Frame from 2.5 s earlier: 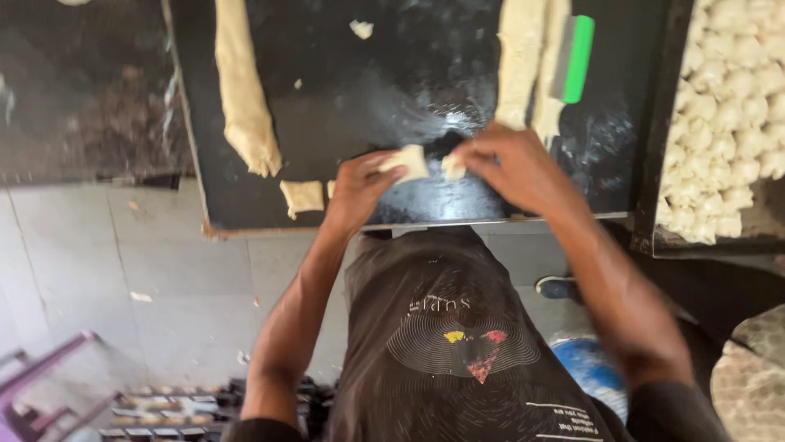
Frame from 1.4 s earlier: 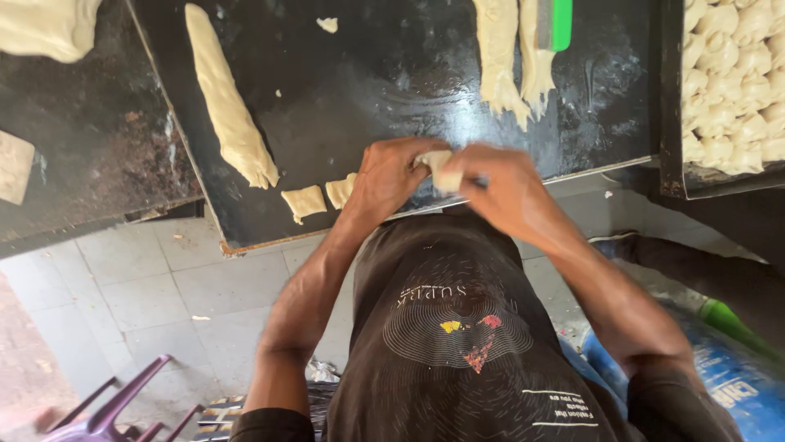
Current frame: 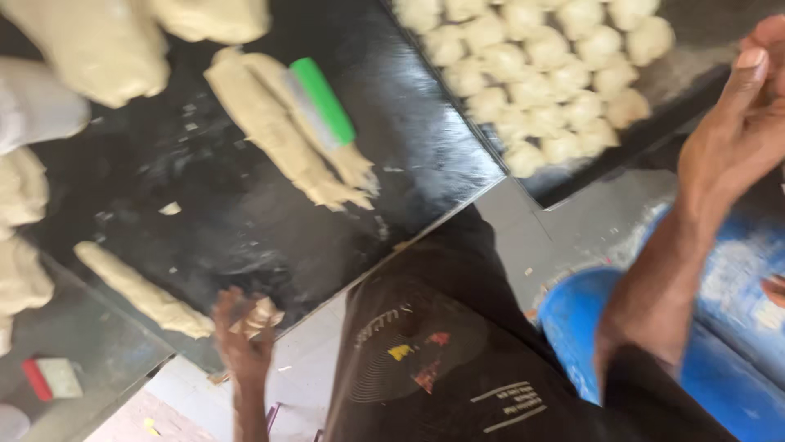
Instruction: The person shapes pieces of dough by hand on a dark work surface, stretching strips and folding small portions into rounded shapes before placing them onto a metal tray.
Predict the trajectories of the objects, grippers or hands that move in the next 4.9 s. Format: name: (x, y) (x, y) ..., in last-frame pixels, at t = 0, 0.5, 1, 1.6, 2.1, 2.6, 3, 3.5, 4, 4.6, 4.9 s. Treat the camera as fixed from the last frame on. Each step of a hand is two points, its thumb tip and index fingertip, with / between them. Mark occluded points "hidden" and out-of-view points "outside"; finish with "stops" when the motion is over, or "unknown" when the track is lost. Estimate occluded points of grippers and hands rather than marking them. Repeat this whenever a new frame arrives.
small dough piece: (259, 317) (278, 264) (366, 210) (377, 211) (380, 209) (401, 207) (555, 192) hidden hidden hidden hidden
small dough piece: (215, 339) (215, 339) (215, 339) (215, 339) (215, 339) (215, 339) (215, 339) (215, 339) (205, 333) (282, 314) (270, 302)
left hand: (265, 308)/(256, 291) (219, 316)/(229, 294) (297, 284)/(296, 264) (278, 304)/(282, 270) (296, 280)/(294, 259) (344, 240)/(360, 225) (324, 230)/(331, 214) (235, 357)/(215, 344) (206, 347)/(198, 320) (281, 321)/(291, 296) (272, 307)/(279, 278)
right hand: (734, 62)/(737, 45) (342, 192)/(329, 178) (381, 273)/(365, 262) (286, 323)/(265, 323) (314, 359)/(306, 359) (354, 269)/(339, 253) (591, 224)/(584, 210) (575, 151)/(584, 129) (306, 225)/(297, 223) (290, 314)/(286, 300) (286, 333)/(265, 318)

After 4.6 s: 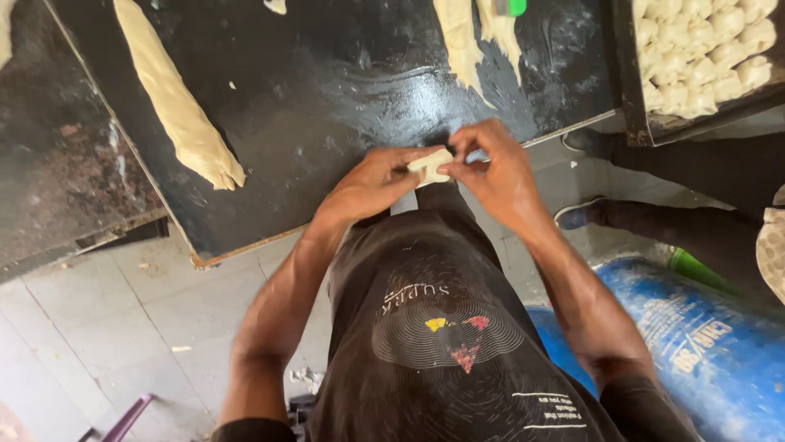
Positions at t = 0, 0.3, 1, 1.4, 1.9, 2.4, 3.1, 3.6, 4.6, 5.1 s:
wide dough strip: (459, 43) (459, 43) (459, 43) (459, 43) (459, 43) (459, 43) outside (401, 142) (475, 115) (461, 117)
small dough piece: (430, 167) (427, 146) (472, 119) (553, 107) outside hidden hidden hidden hidden hidden
left hand: (427, 175)/(444, 151) (421, 154)/(440, 124) (466, 123)/(477, 102) (527, 111)/(535, 106) (620, 17)/outside (332, 122)/(331, 107) (431, 65)/outside (367, 180)/(318, 118) (413, 156)/(397, 125) (348, 192)/(315, 134)
right hand: (448, 167)/(454, 147) (428, 192)/(428, 156) (539, 226)/(520, 212) (565, 142)/(577, 101) outside outside outside (515, 123)/(483, 116) (465, 193)/(480, 97) (352, 227)/(341, 156)

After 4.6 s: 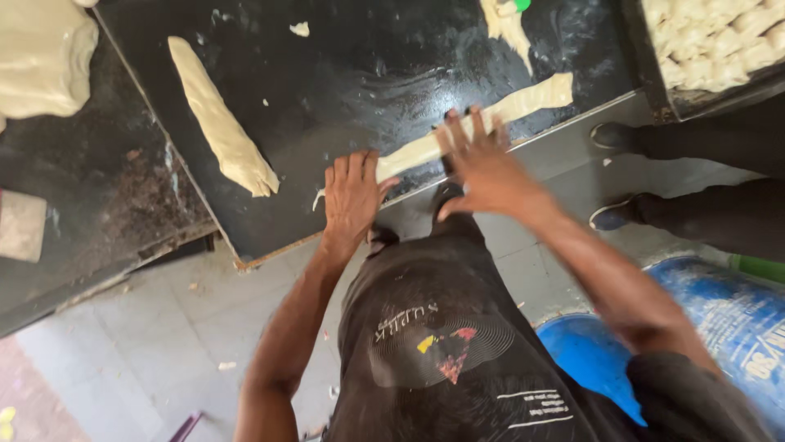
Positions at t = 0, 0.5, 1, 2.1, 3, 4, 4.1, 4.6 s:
green-handled dough scraper: (519, 5) (519, 5) hidden (368, 126) (532, 55) outside stops
wide dough strip: (448, 140) (427, 147) (383, 177) (413, 160) hidden hidden hidden hidden
small dough piece: hidden hidden hidden (254, 213) (305, 196) (416, 134) (383, 141) (372, 158)
left hand: (394, 185)/(376, 158) (334, 226)/(296, 178) (295, 235)/(273, 201) (261, 233)/(245, 200) (312, 205)/(307, 174) (403, 153)/(397, 95) (386, 143)/(397, 111) (377, 182)/(374, 150)
right hand: (447, 216)/(450, 123) (337, 260)/(321, 195) unknown

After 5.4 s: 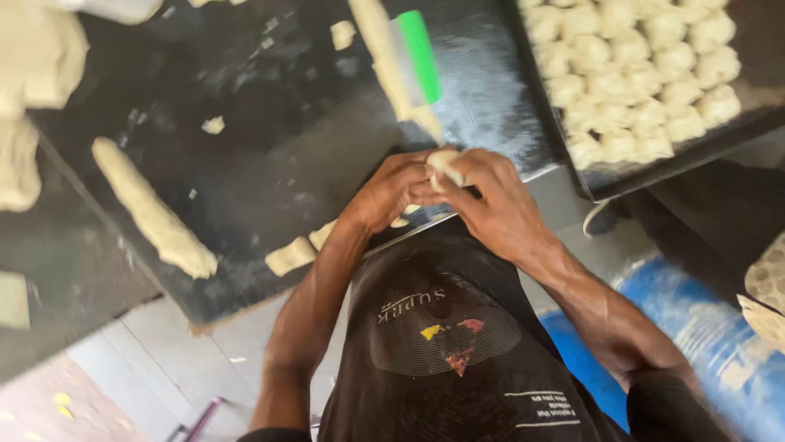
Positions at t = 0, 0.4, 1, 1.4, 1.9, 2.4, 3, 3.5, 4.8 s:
green-handled dough scraper: (415, 58) (415, 58) (415, 58) (422, 36) (420, 2) stops
small dough piece: (444, 168) outside hidden hidden hidden hidden hidden hidden hidden
small dough piece: (467, 161) (467, 161) (458, 166) (313, 186) (344, 208) (356, 170) (374, 210) (383, 213) hidden
left hand: (432, 167)/(450, 155) (448, 106)/(474, 91) (442, 187)/(460, 167) (317, 193)/(317, 170) (350, 215)/(354, 195) (358, 174)/(367, 158) (390, 201)/(406, 174) (397, 221)/(390, 194) (441, 166)/(445, 141)
right hand: (452, 199)/(444, 179) outside/(772, 12) (548, 17)/(548, 7) (425, 85)/(416, 39) (415, 114)/(417, 107) (460, 158)/(456, 153) (387, 221)/(376, 209) (404, 208)/(395, 193) unknown

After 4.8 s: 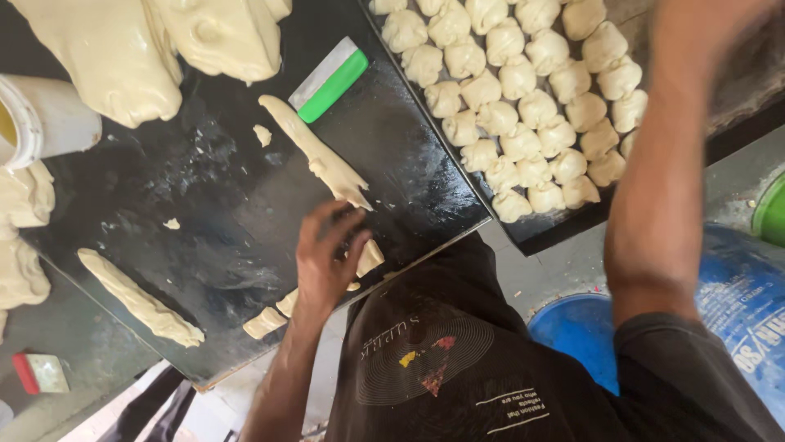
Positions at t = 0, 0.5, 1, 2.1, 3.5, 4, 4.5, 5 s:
small dough piece: (368, 257) (322, 231) (290, 263) (334, 262) hidden hidden hidden hidden
small dough piece: (326, 275) (326, 275) (326, 275) hidden (336, 269) (293, 243) (291, 272) (297, 289)
left hand: (367, 236)/(362, 214) (314, 234)/(319, 212) (301, 268)/(297, 247) (337, 255)/(332, 235) (342, 300)/(334, 284) (273, 257)/(288, 240) (299, 292)/(297, 259) (301, 310)/(299, 295)

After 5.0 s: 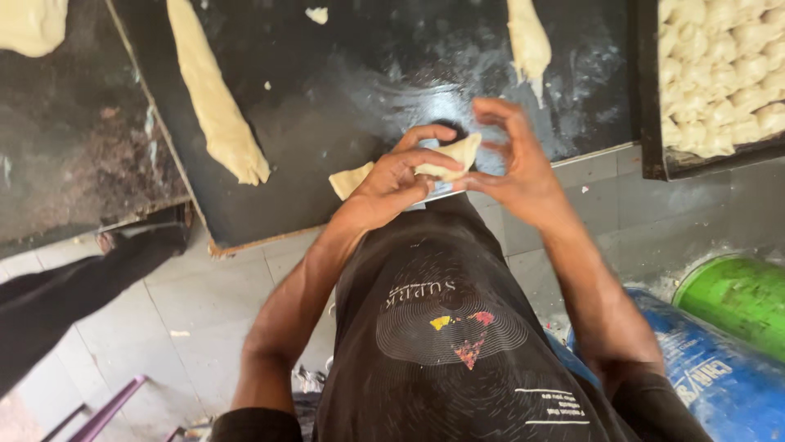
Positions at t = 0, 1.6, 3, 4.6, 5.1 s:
small dough piece: (350, 180) (350, 180) (350, 180) (350, 180) (270, 193)
left hand: (434, 183)/(455, 162) (392, 152)/(396, 128) (411, 181)/(424, 161) (344, 168)/(342, 144) (264, 193)/(258, 179)

